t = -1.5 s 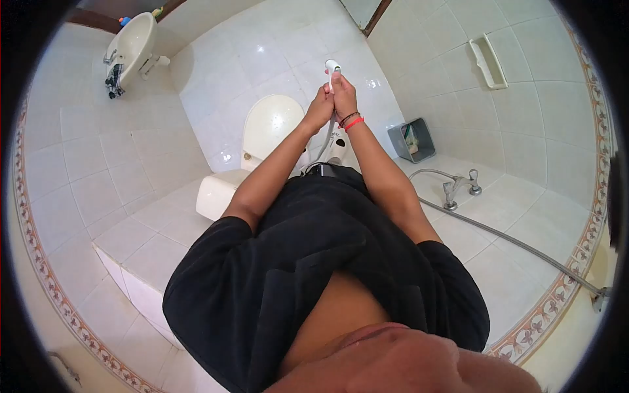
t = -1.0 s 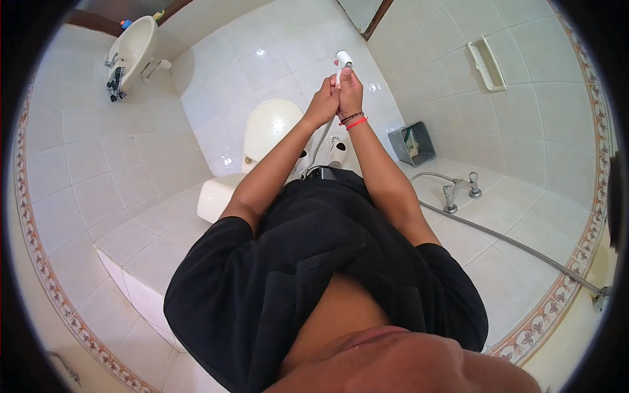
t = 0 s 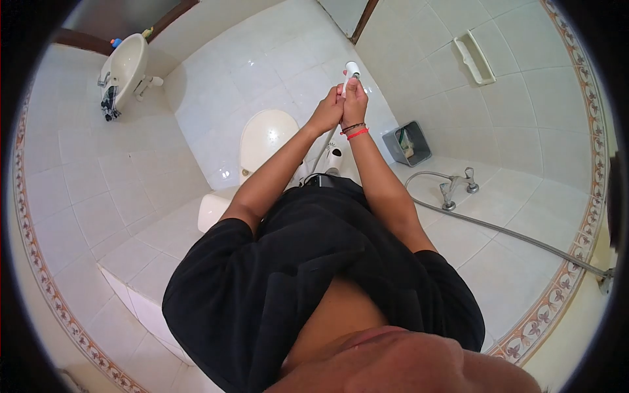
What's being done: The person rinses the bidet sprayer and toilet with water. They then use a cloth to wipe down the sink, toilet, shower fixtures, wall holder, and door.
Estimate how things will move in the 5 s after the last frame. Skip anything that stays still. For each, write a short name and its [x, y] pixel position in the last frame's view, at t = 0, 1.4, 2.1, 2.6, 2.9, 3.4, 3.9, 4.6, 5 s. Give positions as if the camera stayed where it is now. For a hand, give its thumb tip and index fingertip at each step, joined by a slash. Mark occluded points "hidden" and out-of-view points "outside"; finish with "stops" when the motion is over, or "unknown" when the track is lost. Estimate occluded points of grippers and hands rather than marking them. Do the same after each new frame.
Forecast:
white handheld bidet sprayer: [351, 74] [380, 91] [382, 93] [382, 106] [386, 109] [387, 112] [385, 115] [381, 122] [381, 125]
left hand: [343, 96]/[342, 88] [371, 105]/[372, 109] [370, 103]/[372, 108] [369, 116]/[373, 120] [372, 120]/[375, 123] [373, 122]/[374, 126] [371, 124]/[373, 129] [366, 130]/[369, 134] [368, 134]/[369, 138]
right hand: [354, 78]/[341, 75] [382, 88]/[371, 88] [382, 89]/[372, 88] [383, 104]/[375, 104] [386, 108]/[377, 106] [388, 111]/[379, 108] [385, 112]/[376, 110] [382, 120]/[373, 120] [380, 123]/[369, 124]

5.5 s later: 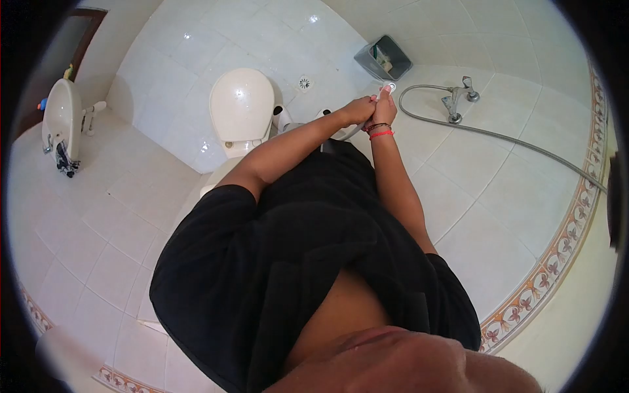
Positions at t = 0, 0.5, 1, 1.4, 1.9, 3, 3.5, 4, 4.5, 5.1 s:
white handheld bidet sprayer: [388, 89] [383, 91] [383, 83] [380, 68] [363, 57] [303, 51] [278, 67] [273, 99] [253, 126] [278, 62]
left hand: [377, 100]/[376, 105] [373, 102]/[370, 107] [371, 97]/[371, 98] [368, 87]/[366, 83] [354, 77]/[351, 75] [310, 76]/[306, 73] [298, 84]/[288, 81] [296, 108]/[289, 106] [279, 124]/[275, 123] [297, 84]/[290, 79]
right hand: [388, 87]/[376, 89] [383, 88]/[372, 90] [383, 82]/[373, 81] [379, 72]/[372, 67] [362, 62]/[354, 57] [305, 59]/[294, 55] [286, 72]/[274, 75] [283, 103]/[273, 109] [262, 127]/[258, 135] [290, 69]/[284, 78]

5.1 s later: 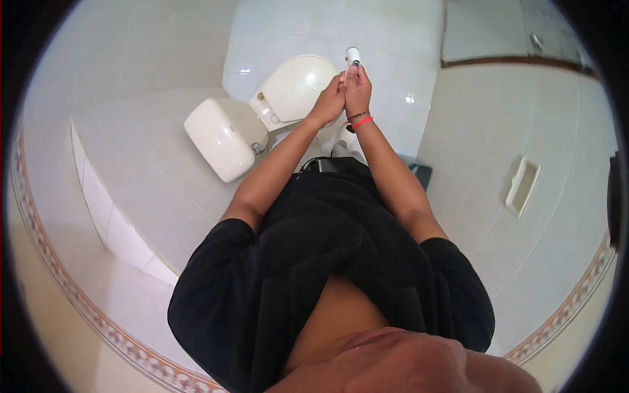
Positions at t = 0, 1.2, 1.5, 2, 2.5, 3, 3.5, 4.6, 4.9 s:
white handheld bidet sprayer: [353, 60] [359, 89] [352, 84] [353, 98] [347, 107] [350, 80] [323, 69] [303, 77] [299, 80]
cream toilet lid: [298, 86] [298, 86] [298, 86] [294, 86] [294, 91] [274, 83] [244, 108] [240, 102] [240, 102]
left hand: [345, 83]/[346, 79] [345, 102]/[347, 105] [339, 98]/[340, 101] [316, 71]/[320, 65] [313, 70]/[323, 63] [287, 60]/[285, 56] [231, 108]/[224, 99] [279, 117]/[283, 117] [257, 132]/[260, 137]
right hand: [351, 67]/[343, 69] [355, 89]/[351, 86] [346, 84]/[341, 84] [350, 98]/[344, 102] [345, 107]/[341, 111] [348, 80]/[345, 83] [322, 70]/[320, 77] [301, 77]/[304, 84] [298, 83]/[302, 85]

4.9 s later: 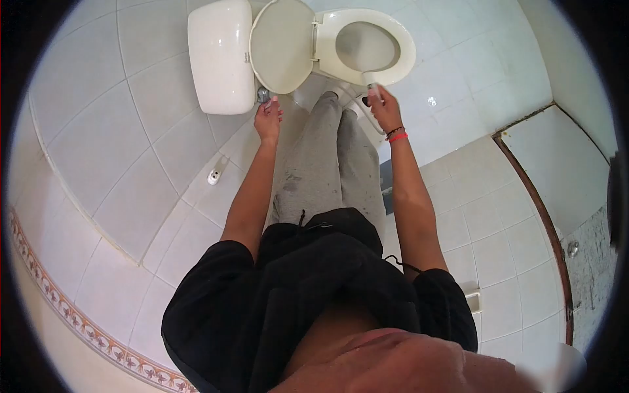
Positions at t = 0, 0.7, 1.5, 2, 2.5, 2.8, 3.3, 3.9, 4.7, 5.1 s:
white handheld bidet sprayer: [371, 84] [387, 82] [404, 86] [413, 82] [360, 107] [313, 127] [186, 143] [182, 173] [195, 192] [194, 192]
left hand: [275, 98]/[275, 101] [265, 95]/[272, 106] [265, 94]/[275, 105] [265, 93]/[274, 105] [270, 110]/[272, 112] [312, 149]/[302, 123] [209, 146]/[203, 127] [191, 173]/[187, 166] [202, 190]/[193, 187] [201, 186]/[193, 186]
right hand: [369, 91]/[369, 89] [383, 86]/[383, 84] [393, 88]/[396, 87] [404, 85]/[401, 85] [344, 116]/[346, 103] [293, 153]/[296, 127] [254, 136]/[252, 111] [359, 88]/[351, 81] [445, 121]/[437, 112] [440, 138]/[432, 129]

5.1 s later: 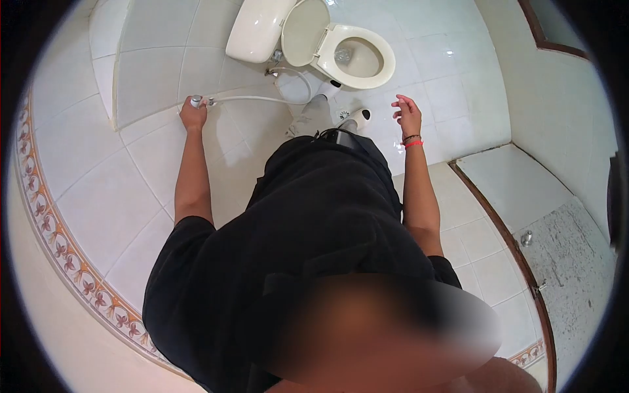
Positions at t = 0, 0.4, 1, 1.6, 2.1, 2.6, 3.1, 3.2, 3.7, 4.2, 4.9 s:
left hand: [205, 100]/[198, 98] [207, 106]/[203, 102] [203, 107]/[201, 97] [309, 54]/[298, 54] [536, 16]/[536, 15] unknown
right hand: [400, 99]/[396, 96] [415, 109]/[411, 105] [414, 143]/[421, 129] [489, 128]/[486, 122] [561, 54]/[550, 50] unknown

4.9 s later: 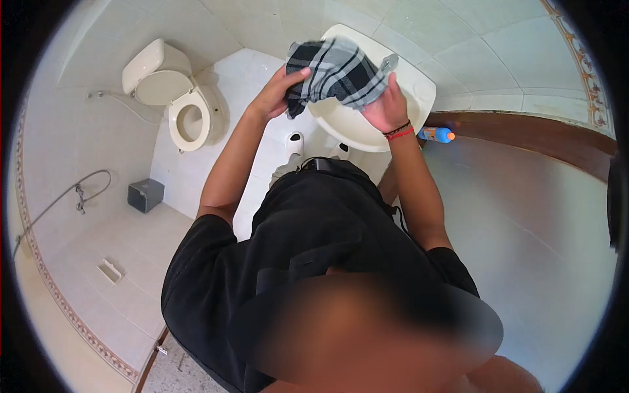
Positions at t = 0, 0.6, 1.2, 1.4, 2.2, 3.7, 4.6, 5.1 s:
black and grey plaid cloth: [336, 74] [336, 80] [364, 90] [361, 91] [358, 110] [370, 94] [398, 76] [437, 91]
left hand: [308, 66]/[316, 66] [309, 81]/[302, 47] [372, 85]/[377, 81] [359, 90]/[366, 79] [374, 121]/[369, 125] [373, 99]/[369, 93] [391, 81]/[386, 69] [351, 86]/[353, 78]
right hand: [389, 69]/[356, 60] [373, 76]/[371, 73] [370, 111]/[382, 75] [392, 103]/[389, 90] [373, 120]/[376, 94] [380, 95]/[377, 94] [420, 95]/[431, 90] [427, 88]/[437, 85]

